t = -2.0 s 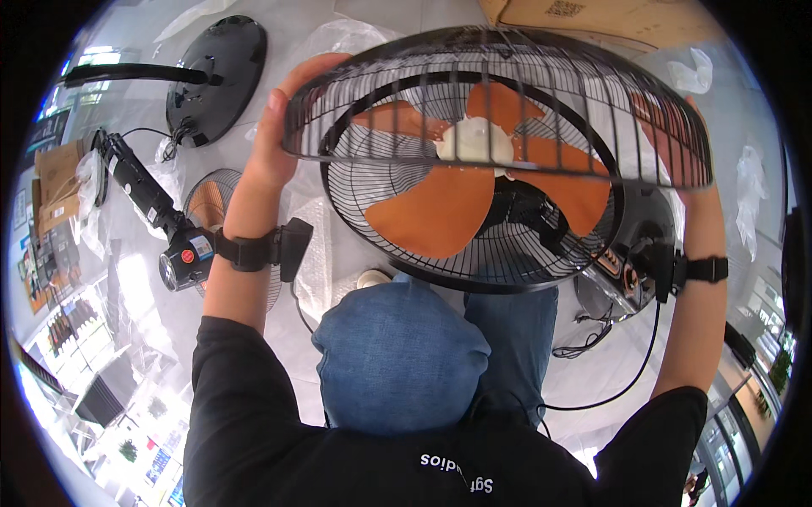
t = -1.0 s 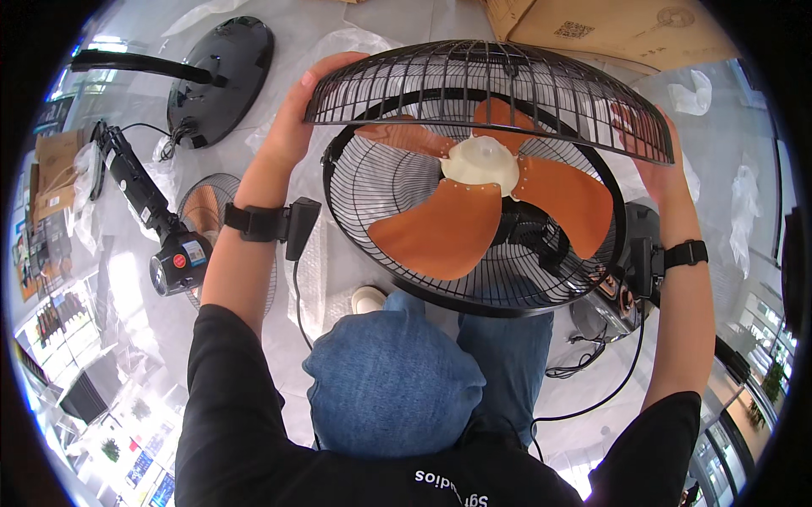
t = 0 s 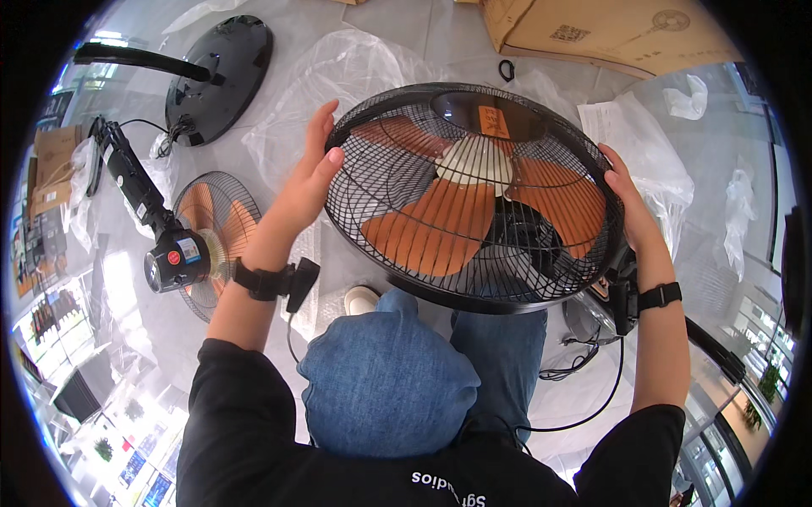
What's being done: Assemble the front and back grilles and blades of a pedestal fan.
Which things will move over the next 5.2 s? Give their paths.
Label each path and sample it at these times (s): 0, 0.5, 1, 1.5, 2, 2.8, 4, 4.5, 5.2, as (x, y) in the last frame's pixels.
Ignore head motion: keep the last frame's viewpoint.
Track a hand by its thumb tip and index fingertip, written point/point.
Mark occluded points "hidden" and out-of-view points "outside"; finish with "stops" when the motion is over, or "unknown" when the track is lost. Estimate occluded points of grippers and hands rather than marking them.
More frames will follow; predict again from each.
black wire front fan grille: (475, 184) (473, 187) (473, 193) (469, 193) (471, 190) (478, 189) (461, 176) (470, 162) (467, 143)
left hand: (339, 148)/(333, 108) (346, 156)/(347, 116) (349, 153)/(353, 116) (407, 303)/(453, 193) (419, 288)/(459, 178) (413, 276)/(396, 156) (417, 270)/(419, 254) (385, 260)/(388, 201) (347, 80)/(361, 79)
right hand: (608, 171)/(598, 148) (613, 170)/(595, 146) (614, 165)/(601, 148) (518, 303)/(533, 190) (523, 288)/(539, 177) (532, 299)/(563, 196) (551, 276)/(574, 189) (551, 279)/(571, 202) (578, 250)/(626, 136)

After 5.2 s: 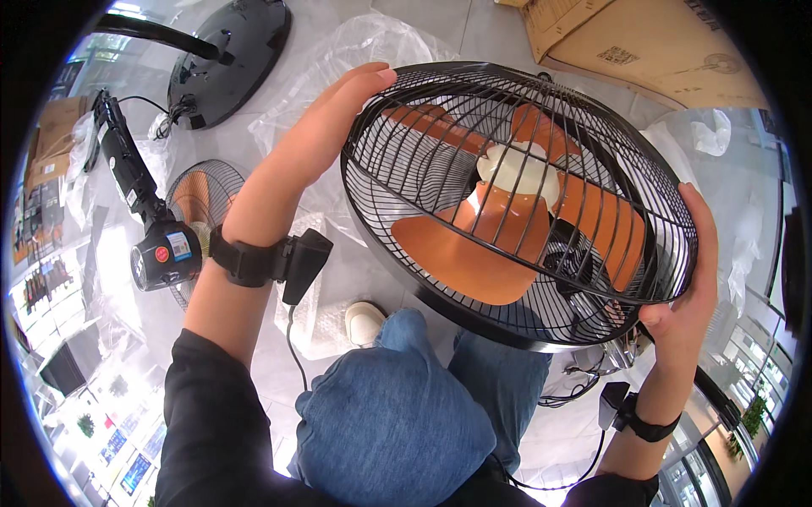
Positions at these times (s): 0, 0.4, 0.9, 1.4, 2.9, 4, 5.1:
black wire front fan grille: (523, 171) (514, 206) (529, 212) (543, 230) (532, 203) (517, 205) (529, 179)
left hand: (378, 70)/(391, 71) (377, 72)/(386, 73) (376, 86)/(389, 78) (385, 111)/(391, 88) (334, 190)/(332, 132) (313, 124)/(320, 121) (374, 97)/(397, 119)
right hand: (635, 323)/(685, 189) (625, 322)/(683, 193) (592, 330)/(668, 215) (593, 333)/(655, 232) (662, 240)/(645, 237) (667, 244)/(650, 232) (651, 192)/(627, 195)

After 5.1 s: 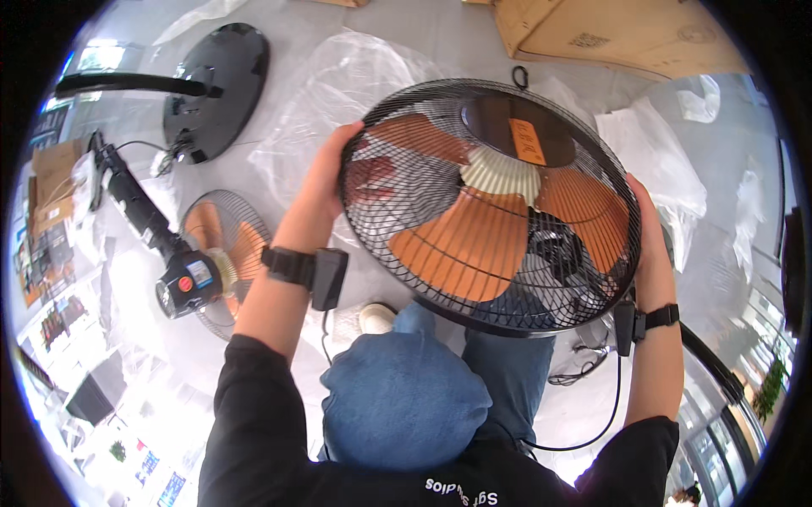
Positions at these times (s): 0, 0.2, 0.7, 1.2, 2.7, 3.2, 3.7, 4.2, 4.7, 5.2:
black wire front fan grille: (492, 193) (493, 195) (490, 197) (527, 208) stops
left hand: (356, 123)/(381, 138) (357, 122)/(384, 134) (327, 128)/(371, 140) (348, 261)/(355, 274) unknown
right hand: (630, 175)/(608, 179) (630, 173)/(604, 175) (643, 180)/(613, 192) (604, 341)/(606, 333) unknown

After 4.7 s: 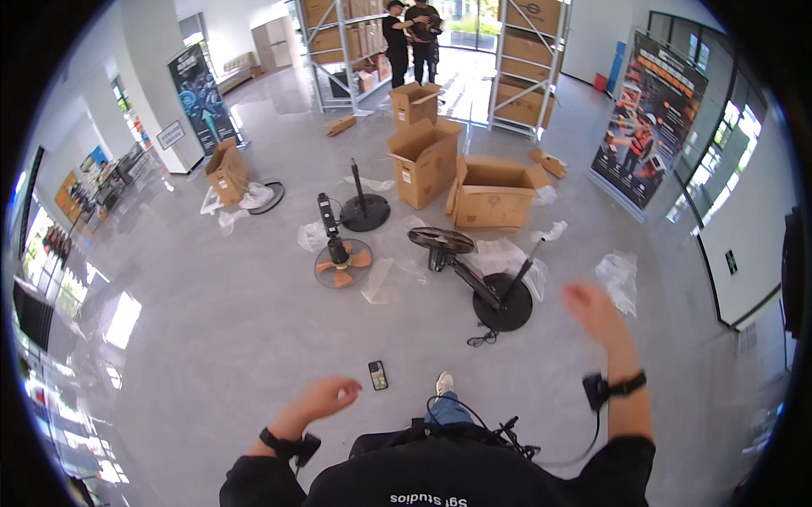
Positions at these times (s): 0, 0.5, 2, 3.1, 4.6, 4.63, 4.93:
left hand: (357, 394)/(361, 389) (488, 363)/(492, 336) (329, 372)/(349, 372) (195, 384)/(250, 406) (386, 492)/(383, 468) (387, 492)/(384, 468) (390, 491)/(392, 472)
right hand: (566, 301)/(564, 292) (532, 92)/(515, 97) (425, 405)/(428, 387) (351, 450)/(350, 421) (546, 455)/(545, 461) (551, 454)/(549, 462) (560, 452)/(559, 459)

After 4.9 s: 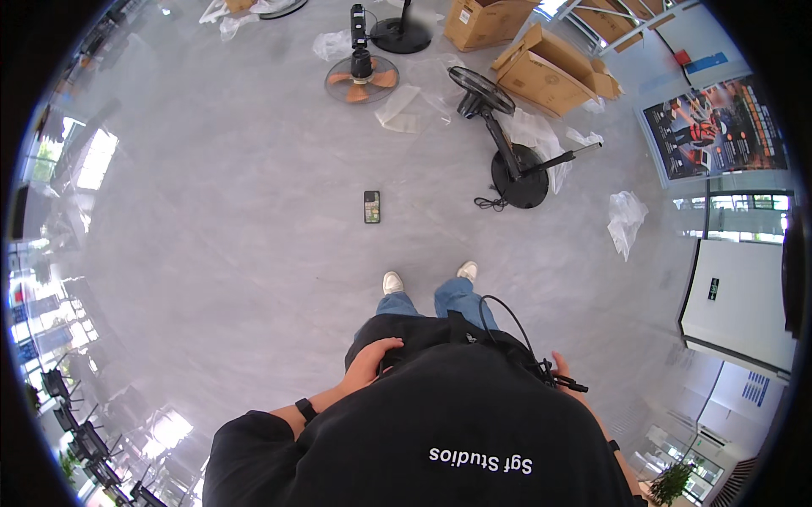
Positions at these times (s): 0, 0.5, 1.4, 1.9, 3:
left hand: (399, 370)/(402, 345) (417, 367)/(421, 346) (425, 322)/(423, 304) (465, 318)/(464, 306) (450, 325)/(449, 316)
right hand: (544, 361)/(538, 366) (537, 379)/(536, 370) (576, 395)/(591, 358) (579, 389)/(583, 383) (570, 368)/(557, 353)

